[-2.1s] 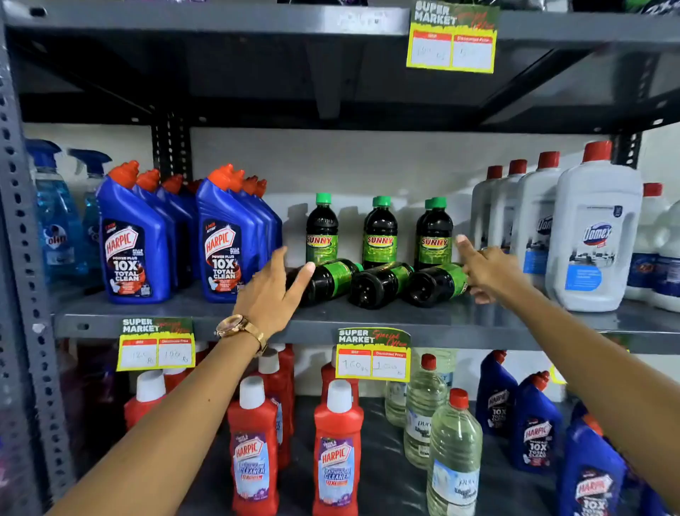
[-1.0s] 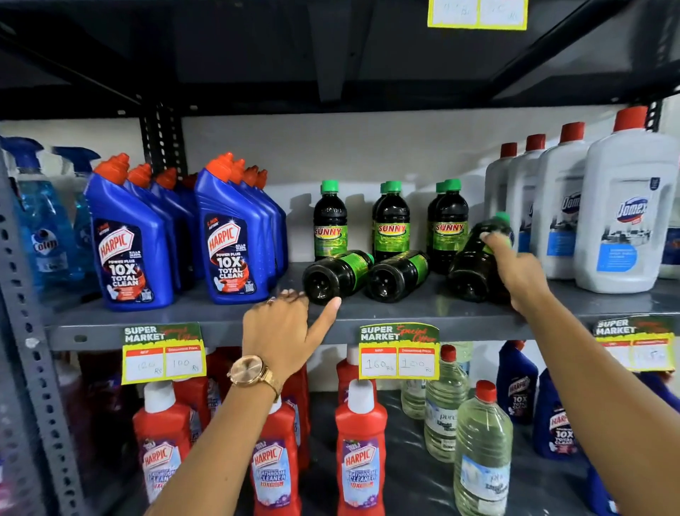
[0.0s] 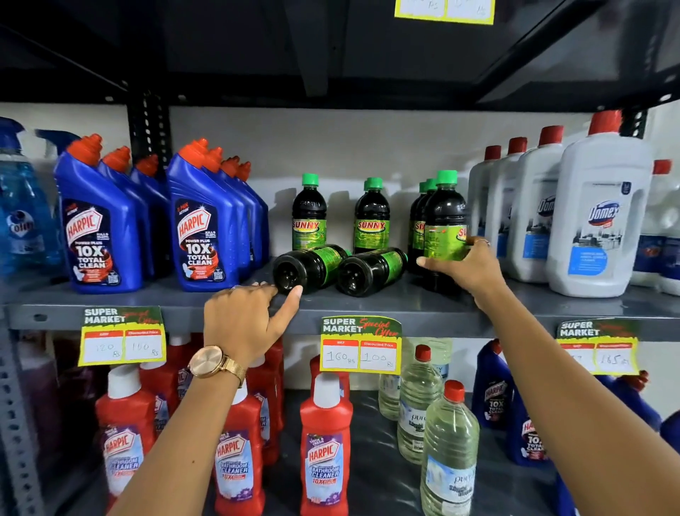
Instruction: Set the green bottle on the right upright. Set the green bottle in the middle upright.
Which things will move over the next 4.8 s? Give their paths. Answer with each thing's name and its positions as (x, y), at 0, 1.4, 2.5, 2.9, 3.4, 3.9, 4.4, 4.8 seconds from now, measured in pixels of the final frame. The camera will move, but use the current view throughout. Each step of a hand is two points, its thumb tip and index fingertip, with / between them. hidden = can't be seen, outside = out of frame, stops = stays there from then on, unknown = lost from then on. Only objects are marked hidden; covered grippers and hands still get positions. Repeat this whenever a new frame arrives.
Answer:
dark Sunny bottle with green cap and label: (371, 270) (371, 270) (378, 234) stops
left hand: (298, 288)/(269, 314) (301, 290)/(274, 309) (290, 297)/(264, 310) (287, 294)/(264, 311) (283, 290)/(264, 312) stops
right hand: (419, 258)/(454, 243) (425, 263)/(473, 247) (354, 245)/(388, 242) (365, 267)/(370, 252) (346, 263)/(382, 245) (343, 268)/(379, 250) (352, 273)/(374, 253) (347, 270)/(385, 251)

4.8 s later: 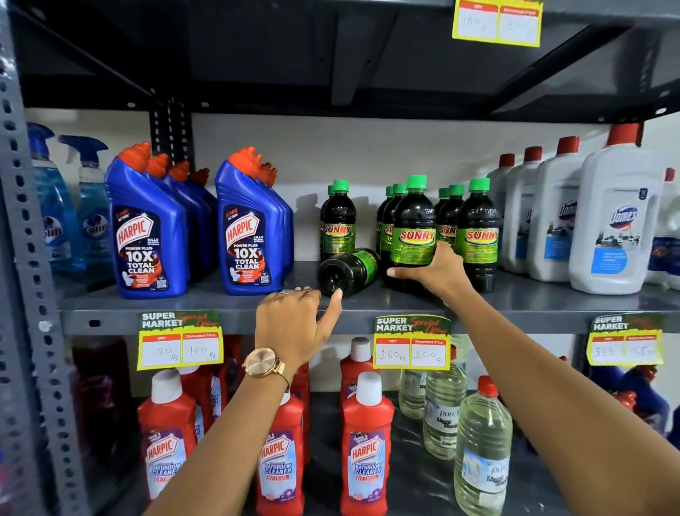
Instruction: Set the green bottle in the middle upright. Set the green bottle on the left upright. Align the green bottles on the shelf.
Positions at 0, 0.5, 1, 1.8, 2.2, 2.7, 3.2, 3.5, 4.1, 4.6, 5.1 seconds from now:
dark Sunny bottle with green cap and label: (347, 271) (347, 271) (347, 274) (345, 236) stops
left hand: (337, 290)/(312, 318) (321, 302)/(297, 311) (319, 290)/(298, 318) (305, 293)/(299, 308) (308, 290)/(301, 313) (306, 291)/(299, 313) (304, 291)/(298, 315) (303, 292)/(298, 317) (342, 291)/(312, 255) (360, 290)/(339, 270) (365, 289)/(340, 267)
right hand: (387, 272)/(418, 254) (346, 236)/(379, 274) (335, 244)/(353, 277) (329, 266)/(349, 251) (341, 265)/(349, 260) (321, 271)/(358, 246) (324, 274)/(349, 256) (326, 275)/(349, 252) (418, 271)/(449, 271) (392, 290)/(405, 267) (394, 291)/(405, 269)

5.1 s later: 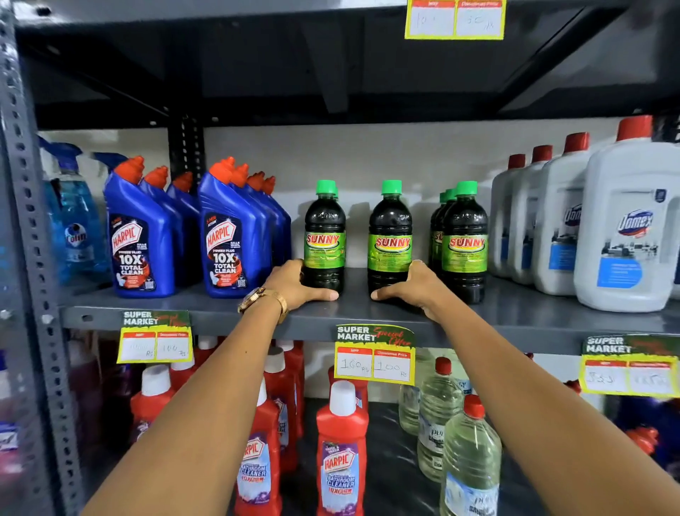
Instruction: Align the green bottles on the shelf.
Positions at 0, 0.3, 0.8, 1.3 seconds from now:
left hand: (340, 296)/(321, 273) (340, 295)/(319, 272) (335, 273)/(326, 251) (401, 297)/(378, 271)
right hand: (371, 298)/(389, 277) (370, 295)/(393, 276) (435, 283)/(453, 284) (451, 298)/(464, 277)

